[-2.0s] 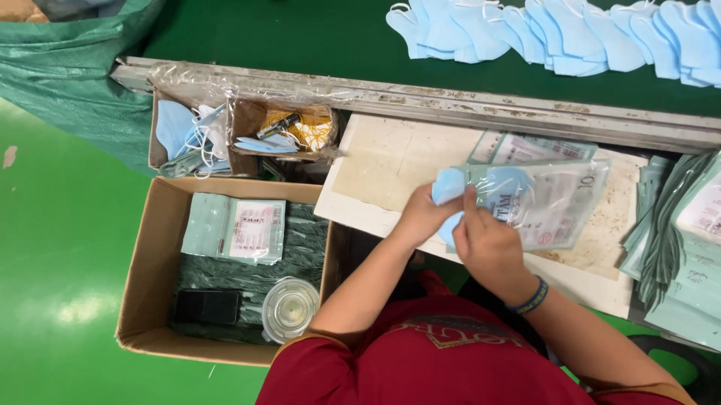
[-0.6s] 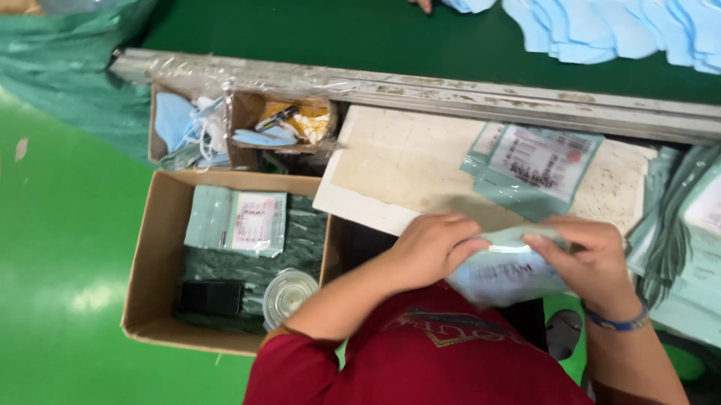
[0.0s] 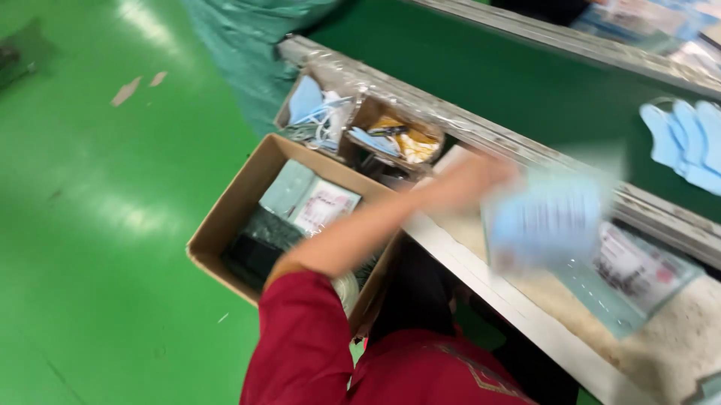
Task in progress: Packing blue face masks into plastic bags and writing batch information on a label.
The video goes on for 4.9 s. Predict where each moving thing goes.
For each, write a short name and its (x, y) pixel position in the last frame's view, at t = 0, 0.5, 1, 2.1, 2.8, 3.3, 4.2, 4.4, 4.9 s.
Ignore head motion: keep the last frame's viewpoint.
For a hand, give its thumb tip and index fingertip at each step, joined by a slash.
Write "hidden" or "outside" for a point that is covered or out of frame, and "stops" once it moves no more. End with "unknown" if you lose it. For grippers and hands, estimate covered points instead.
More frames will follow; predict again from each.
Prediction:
stack of blue face masks: (687, 141) (687, 141) (687, 141) (519, 232) (515, 254) (550, 234) (545, 247) (555, 249) (528, 260)
left hand: (509, 172)/(510, 176) outside (584, 101)/(573, 94) (492, 256)/(514, 202) (488, 254)/(499, 231) (585, 73)/(563, 77) (531, 223)/(542, 210) (535, 232)/(543, 192) (488, 262)/(509, 223)

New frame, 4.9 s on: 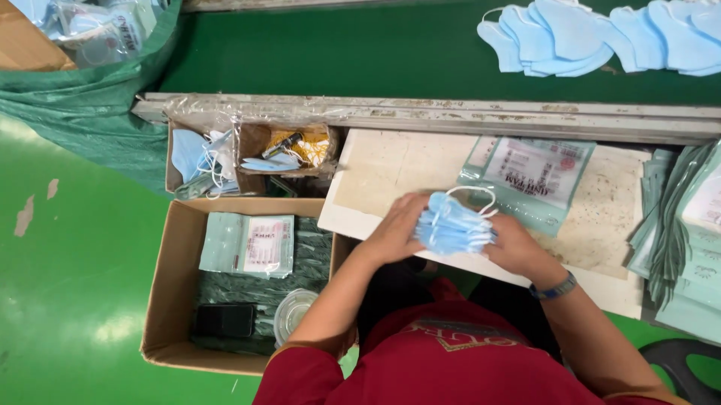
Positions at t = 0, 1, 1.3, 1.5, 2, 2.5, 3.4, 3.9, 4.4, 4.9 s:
stack of blue face masks: (454, 225) (460, 263) (484, 280) (488, 280) (465, 218) (499, 207) (492, 291) (349, 58) hidden hidden
printed plastic mask bag: (536, 180) (536, 180) (529, 182) (530, 180) (556, 182) (504, 202) (497, 282) (335, 51) hidden hidden
left hand: (432, 238)/(434, 196) (447, 254)/(462, 242) (483, 272)/(492, 259) (486, 268)/(498, 254) (462, 216)/(468, 205) (469, 217)/(486, 207) (482, 270)/(475, 264) (263, 77)/(277, 70) (424, 115)/(424, 105) (542, 40)/(497, 43)
right hand: (466, 243)/(461, 222) (511, 221)/(514, 225) (520, 214)/(518, 202) (514, 203)/(505, 189) (487, 209)/(492, 187) (444, 262)/(443, 249) (504, 262)/(508, 257) (589, 211)/(581, 202) (585, 62)/(591, 55) (564, 47)/(581, 45)

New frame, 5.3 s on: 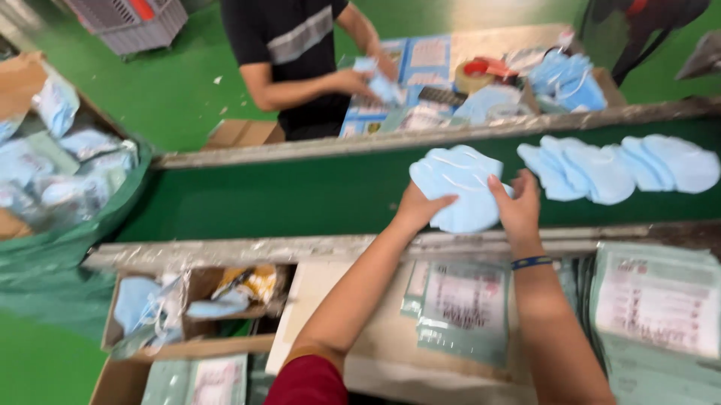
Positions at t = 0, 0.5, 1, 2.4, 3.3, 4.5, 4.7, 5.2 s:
stack of blue face masks: (457, 188) (399, 322) (407, 363) outside (426, 326) outside (435, 367) hidden
printed plastic mask bag: (464, 309) (464, 309) (464, 309) (481, 308) (470, 329) outside (435, 358) hidden
left hand: (450, 197)/(428, 171) (402, 355)/(387, 294) (398, 361)/(398, 335) outside/(482, 381) (430, 337)/(430, 321) (445, 391)/(446, 383) (413, 320)/(422, 313) (291, 223)/(291, 223)
right hand: (485, 182)/(499, 169) (410, 352)/(407, 306) (415, 358)/(412, 333) (478, 320)/(474, 305) (429, 357)/(427, 323) (487, 376)/(478, 362) (512, 340)/(506, 333) (513, 221)/(519, 209)

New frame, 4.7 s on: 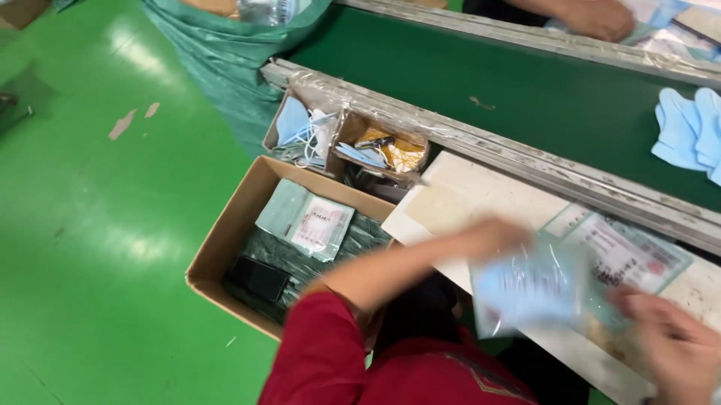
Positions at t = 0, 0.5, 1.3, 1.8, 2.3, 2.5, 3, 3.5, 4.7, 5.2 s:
stack of blue face masks: (689, 129) (689, 129) (642, 115) (515, 206) (528, 240) (507, 255) (501, 291) (525, 285) (526, 345) (537, 260)
printed plastic mask bag: (620, 256) (620, 256) (620, 256) (620, 256) (620, 256) (620, 256) (620, 256) (620, 256) (622, 264) (622, 300)
single blue face mask: hidden hidden outside (686, 138) hidden hidden hidden hidden hidden hidden
left hand: (519, 244)/(529, 242) (451, 95)/(447, 96) (639, 127)/(629, 95) (505, 219)/(506, 199) (508, 249)/(512, 233) (481, 284)/(498, 234) (490, 288)/(501, 255) (506, 289)/(518, 251) (526, 343)/(544, 318) (534, 268)/(535, 255)
right hand: (627, 306)/(620, 298) (713, 199)/outside (714, 154)/outside (678, 161)/(687, 168) (556, 267)/(625, 219) (505, 286)/(517, 253) (508, 304)/(515, 269) (514, 299)/(515, 278) (579, 273)/(570, 268) (530, 281)/(552, 252)

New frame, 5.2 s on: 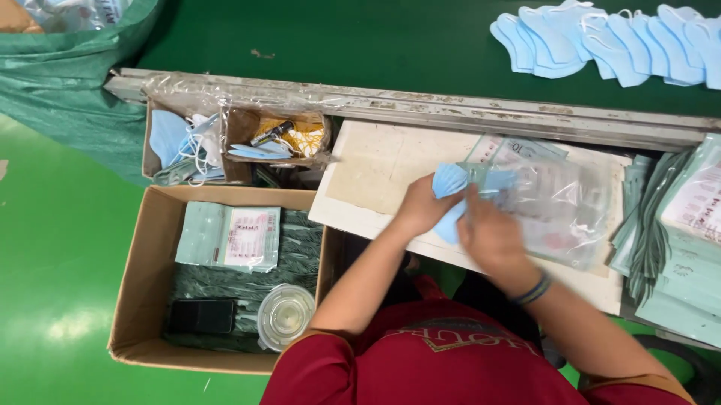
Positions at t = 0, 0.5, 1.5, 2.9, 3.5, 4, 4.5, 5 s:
stack of blue face masks: (464, 197) (493, 225) (503, 272) hidden hidden hidden hidden hidden
printed plastic mask bag: (541, 208) (490, 231) (510, 264) hidden hidden hidden hidden hidden
stack of blue face masks: (668, 47) (668, 47) (668, 47) (668, 47) (594, 14) (566, 14) (449, 182) (437, 215)
left hand: (464, 205)/(462, 192) (474, 240)/(490, 234) (489, 257)/(483, 241) (384, 189)/(377, 173) (466, 99)/(441, 66) (511, 52)/(482, 26) (420, 207)/(431, 158) (427, 225)/(428, 188)
right hand: (464, 218)/(474, 185) (461, 280)/(452, 244) (516, 250)/(513, 241) (603, 72)/(646, 48) (544, 67)/(574, 72) (551, 51)/(565, 47) (448, 223)/(444, 193) (444, 218)/(449, 198)

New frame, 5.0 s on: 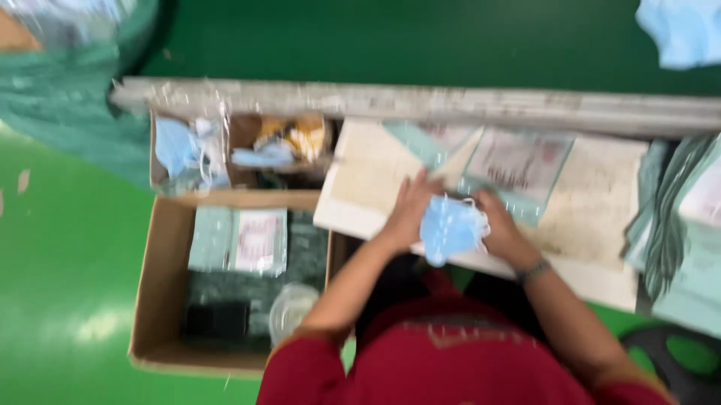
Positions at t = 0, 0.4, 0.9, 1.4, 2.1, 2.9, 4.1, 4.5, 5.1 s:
stack of blue face masks: (453, 228) (460, 193) (380, 246) (431, 258) (407, 221) (481, 304) hidden hidden hidden
printed plastic mask bag: (434, 143) (434, 143) (439, 159) (435, 165) (467, 184) (474, 303) hidden hidden hidden
stack of blue face masks: (682, 28) (682, 28) (682, 28) (682, 28) (682, 28) (682, 28) (682, 28) (682, 28) (546, 33)
left hand: (442, 230)/(442, 193) (426, 240)/(419, 177) (363, 233)/(360, 212) (427, 257)/(428, 202) (402, 217)/(404, 201) (464, 302)/(468, 292) outside (463, 84)/(442, 65) (524, 53)/(498, 17)
right hand: (459, 222)/(465, 202) (441, 222)/(437, 197) (430, 185)/(431, 182) (445, 200)/(445, 190) (435, 197)/(429, 185) (445, 278)/(439, 228) (548, 211)/(538, 205) (603, 56)/(627, 38) (596, 56)/(629, 35)

